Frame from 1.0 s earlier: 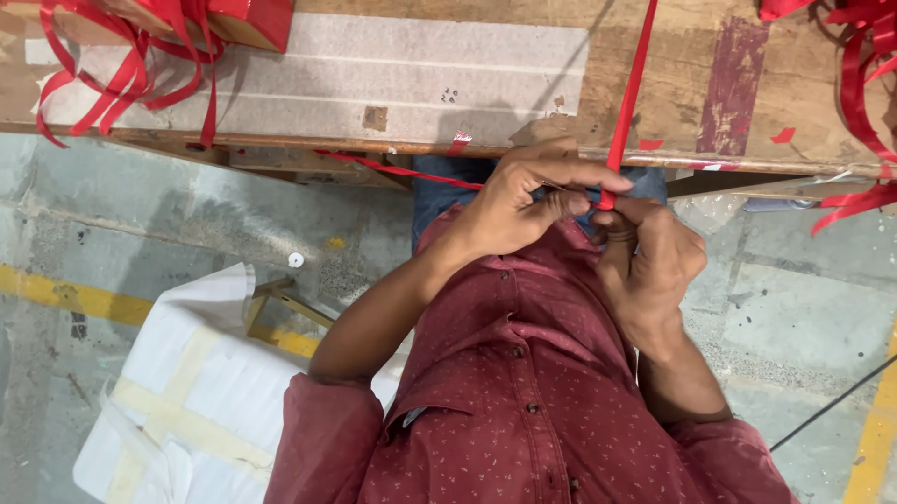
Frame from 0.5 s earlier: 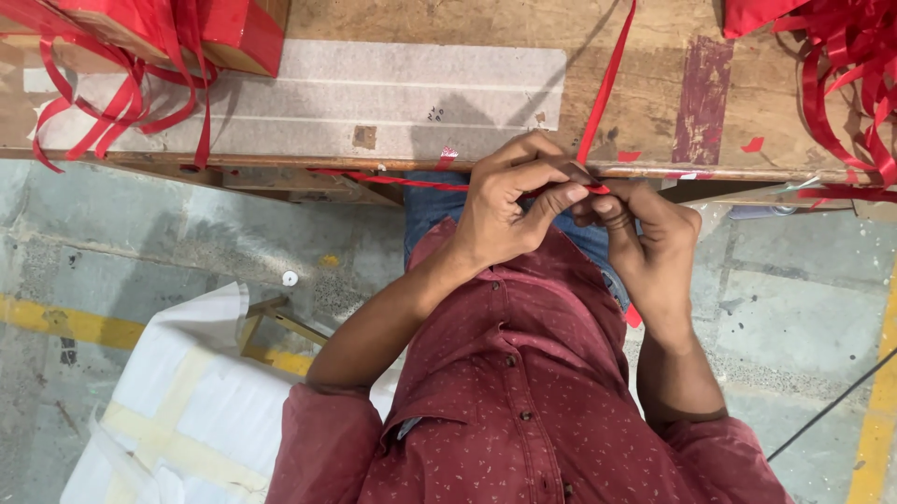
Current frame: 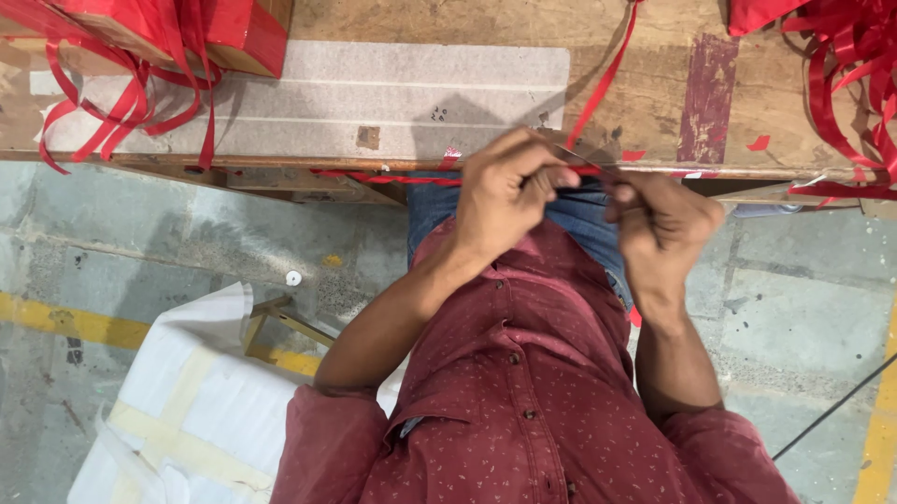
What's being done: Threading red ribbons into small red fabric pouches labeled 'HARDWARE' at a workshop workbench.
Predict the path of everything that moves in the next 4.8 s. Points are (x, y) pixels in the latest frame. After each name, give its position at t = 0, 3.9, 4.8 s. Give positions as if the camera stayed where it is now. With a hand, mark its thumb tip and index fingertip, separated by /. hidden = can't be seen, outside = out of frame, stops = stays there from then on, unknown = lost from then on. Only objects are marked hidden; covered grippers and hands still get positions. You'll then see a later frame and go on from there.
long red ribbon: (582, 171) (394, 259) (439, 252)
steel cutter blade: (586, 158) hidden (652, 79)
left hand: (576, 167)/(574, 161) (505, 293)/(510, 258) (528, 240)/(512, 201)

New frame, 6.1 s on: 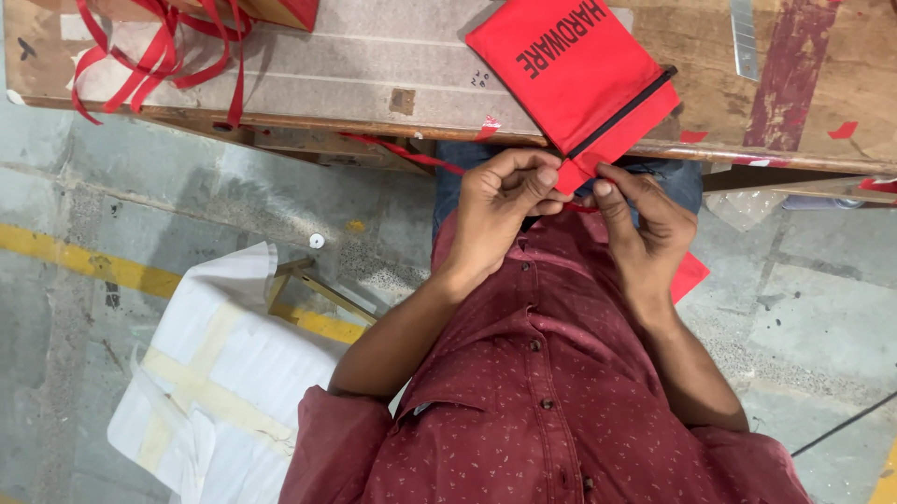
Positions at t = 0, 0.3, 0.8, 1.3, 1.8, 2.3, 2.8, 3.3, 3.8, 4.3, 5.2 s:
long red ribbon: (448, 167) (444, 170) (447, 180) (455, 174) (463, 176) (463, 176) (458, 175) (454, 175) (448, 178) (436, 186) (437, 206)
red HARDWARE fabric pouch: (575, 77) (572, 79) (572, 79) (572, 78) (571, 82) (573, 84) (571, 81) (560, 84) (557, 82) (553, 87) (541, 78)
left hand: (549, 171)/(557, 159) (552, 183)/(557, 165) (557, 183)/(559, 166) (557, 181)/(557, 172) (557, 176)/(556, 176) (556, 178)/(556, 176) (553, 178)/(553, 177) (558, 181)/(548, 156) (546, 181)/(550, 166) (504, 179)/(505, 178) (524, 214)/(525, 200)
right hand: (603, 186)/(602, 168) (594, 184)/(592, 166) (593, 185)/(595, 169) (587, 190)/(589, 171) (582, 217)/(618, 179) (579, 200)/(624, 173) (579, 188)/(621, 152) (566, 189)/(611, 140) (565, 207)/(617, 161) (542, 205)/(561, 168) (547, 178)/(544, 165)

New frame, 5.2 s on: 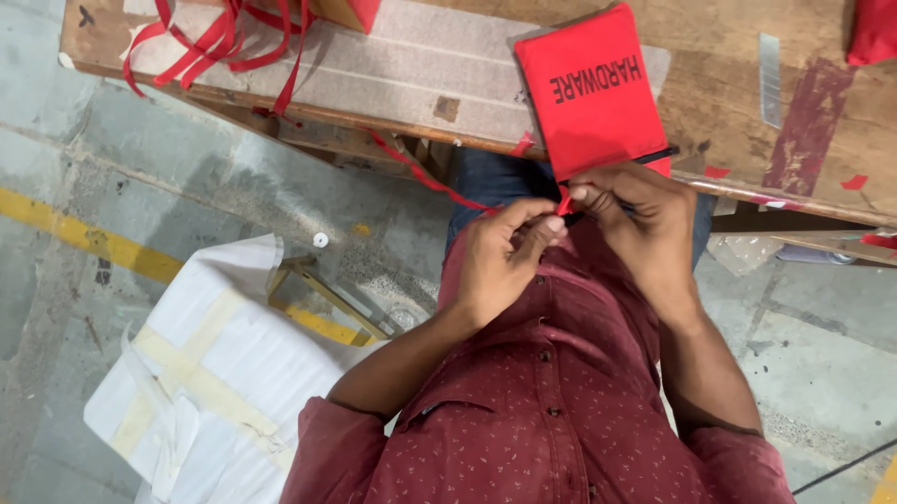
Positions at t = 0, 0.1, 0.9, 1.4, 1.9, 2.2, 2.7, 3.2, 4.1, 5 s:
long red ribbon: (476, 206) (485, 207) (524, 184) (538, 175) (544, 203) (517, 187) (470, 185) (608, 200) (522, 200) (593, 212)
red HARDWARE fabric pouch: (593, 98) (593, 95) (599, 334) (659, 279) (675, 186) (639, 175) (567, 166) (606, 235) (599, 236) (583, 218)
left hand: (558, 223)/(559, 210) (559, 225)/(560, 216) (612, 241)/(631, 221) (650, 259)/(657, 236) (643, 250)/(676, 221) (635, 237)/(649, 213) (610, 201)/(628, 194) (593, 198)/(603, 204) (625, 250)/(643, 213) (617, 229)/(618, 207)
right hand: (585, 190)/(584, 177) (606, 186)/(598, 172) (663, 270)/(658, 244) (693, 237)/(670, 215) (676, 201)/(660, 208) (648, 202)/(640, 200) (616, 222)/(653, 199) (666, 193)/(682, 194) (648, 195)/(653, 195) (615, 236)/(626, 206)

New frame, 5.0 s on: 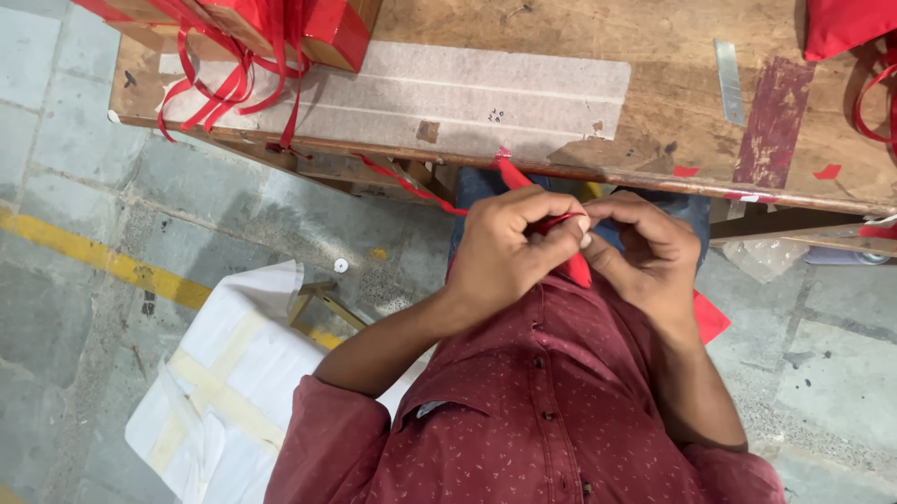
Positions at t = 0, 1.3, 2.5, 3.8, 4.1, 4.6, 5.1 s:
long red ribbon: (558, 218) (578, 228) (542, 188) (538, 203) (540, 201) (558, 220) (572, 211)
steel cutter blade: (729, 83) (729, 83) (729, 83) (630, 159) (648, 171) (589, 215) (566, 213)
red HARDWARE fabric pouch: (549, 224) (556, 245) hidden hidden hidden hidden hidden
left hand: (578, 231)/(577, 211) (565, 209)/(574, 206) (530, 209)/(535, 193) (534, 217)/(531, 202) (527, 208)/(540, 224) (553, 233)/(565, 234) (558, 223)/(557, 221)
right hand: (583, 240)/(590, 211) (603, 254)/(602, 257) unknown

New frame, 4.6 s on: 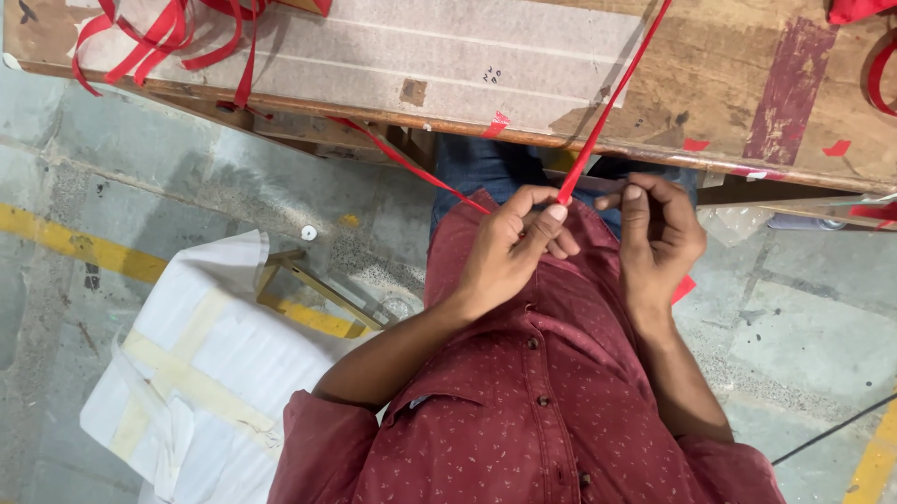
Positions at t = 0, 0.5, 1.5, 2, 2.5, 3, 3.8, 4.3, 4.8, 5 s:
long red ribbon: (565, 193) (580, 183) (632, 180) (629, 182) (617, 229) (619, 245) (646, 258) (643, 229) (646, 224) (649, 222)
steel cutter blade: (594, 183) (571, 183) (620, 185) (611, 168) hidden hidden hidden (639, 224) (641, 211) (656, 204)
left hand: (559, 210)/(570, 208) (564, 197)/(561, 193) (621, 180)/(631, 172) (628, 189)/(622, 165) (603, 239)/(633, 186) (595, 245)/(595, 226) (634, 264)/(668, 236) (633, 234)/(627, 217) (640, 230)/(626, 209) (636, 224)/(628, 208)
right hand: (632, 192)/(630, 180) (622, 198)/(619, 188) (635, 200)/(647, 189) (627, 189)/(632, 181) (627, 251)/(617, 231) (629, 270)/(617, 243) (649, 265)/(647, 259) (669, 254)/(658, 231) (655, 223)/(651, 229) (662, 222)/(654, 230)

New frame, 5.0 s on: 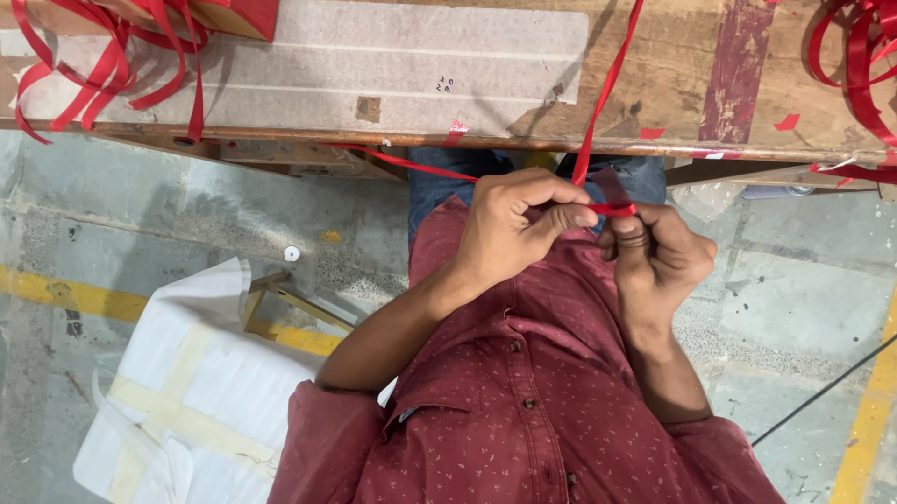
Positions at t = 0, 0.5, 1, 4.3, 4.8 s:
long red ribbon: (608, 210) (607, 209) (598, 209) (424, 227) (414, 222)
steel cutter blade: (612, 192) (609, 197) (595, 195) (701, 14) hidden
left hand: (594, 214)/(585, 199) (595, 209)/(578, 200) (579, 199)/(569, 196) (532, 289)/(533, 241) (530, 291)/(530, 248)
right hand: (622, 208)/(616, 217) (620, 208)/(613, 216) (620, 211)/(613, 216) outside outside

